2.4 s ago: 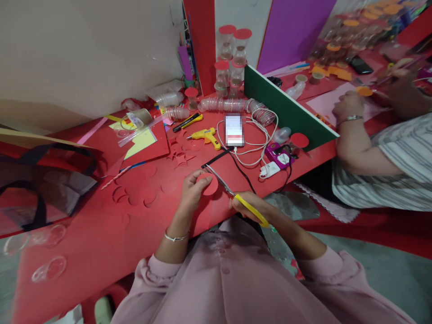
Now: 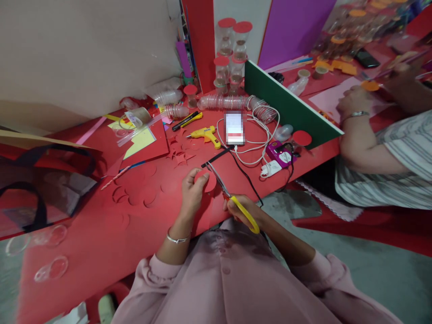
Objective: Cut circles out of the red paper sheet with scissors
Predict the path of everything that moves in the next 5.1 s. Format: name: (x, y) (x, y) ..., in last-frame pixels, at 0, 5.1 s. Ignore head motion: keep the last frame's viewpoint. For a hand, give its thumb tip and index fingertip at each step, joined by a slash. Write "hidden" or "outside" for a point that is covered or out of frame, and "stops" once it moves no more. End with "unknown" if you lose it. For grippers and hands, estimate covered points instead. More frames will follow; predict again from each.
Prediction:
red paper circle: (208, 182) (201, 169)
left hand: (208, 173)/(205, 179) (204, 167)/(195, 164)

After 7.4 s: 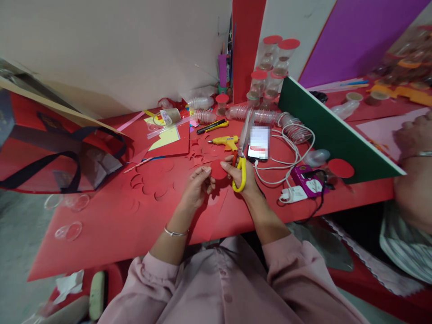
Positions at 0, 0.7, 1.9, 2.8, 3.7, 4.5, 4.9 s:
scissors with yellow and red handles: (241, 155) (242, 155) (233, 159) (232, 167) (232, 184) (251, 190) (244, 191)
red paper circle: (218, 170) (218, 169) (214, 172) (213, 173) (208, 183) (213, 190) (205, 201)
left hand: (212, 168)/(209, 173) (212, 170)/(208, 171) (213, 170)/(209, 181) (213, 169)/(212, 174) (211, 174)/(209, 179) (215, 181)/(220, 176) (205, 188)/(207, 180)
right hand: (220, 162)/(224, 160) (221, 161)/(227, 161) (218, 166)/(220, 165) (215, 168)/(221, 167) (214, 186)/(218, 183) (219, 194)/(229, 193) (210, 198)/(223, 196)

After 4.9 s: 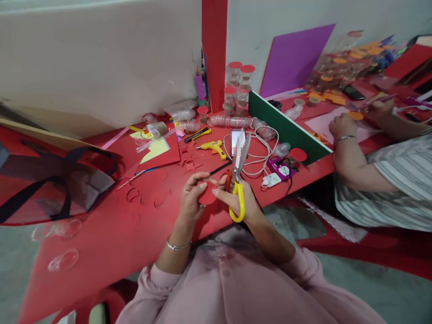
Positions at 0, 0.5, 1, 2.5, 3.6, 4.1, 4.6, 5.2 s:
scissors with yellow and red handles: (236, 180) (230, 185) (230, 185) (224, 192) (218, 198) (218, 192) (218, 185) (240, 190)
red paper circle: (208, 193) (203, 198) (203, 198) (203, 192) (192, 190) (201, 194) (184, 193) (205, 198)
left hand: (207, 183)/(206, 177) (201, 187)/(195, 182) (204, 190)/(201, 185) (201, 186)/(199, 186) (193, 191)/(191, 190) (201, 187)/(198, 189) (179, 192)/(178, 193) (188, 223)/(187, 213)
right hand: (212, 190)/(221, 187) (207, 195)/(216, 192) (206, 194)/(215, 192) (210, 199)/(217, 195) (213, 206)/(223, 194) unknown

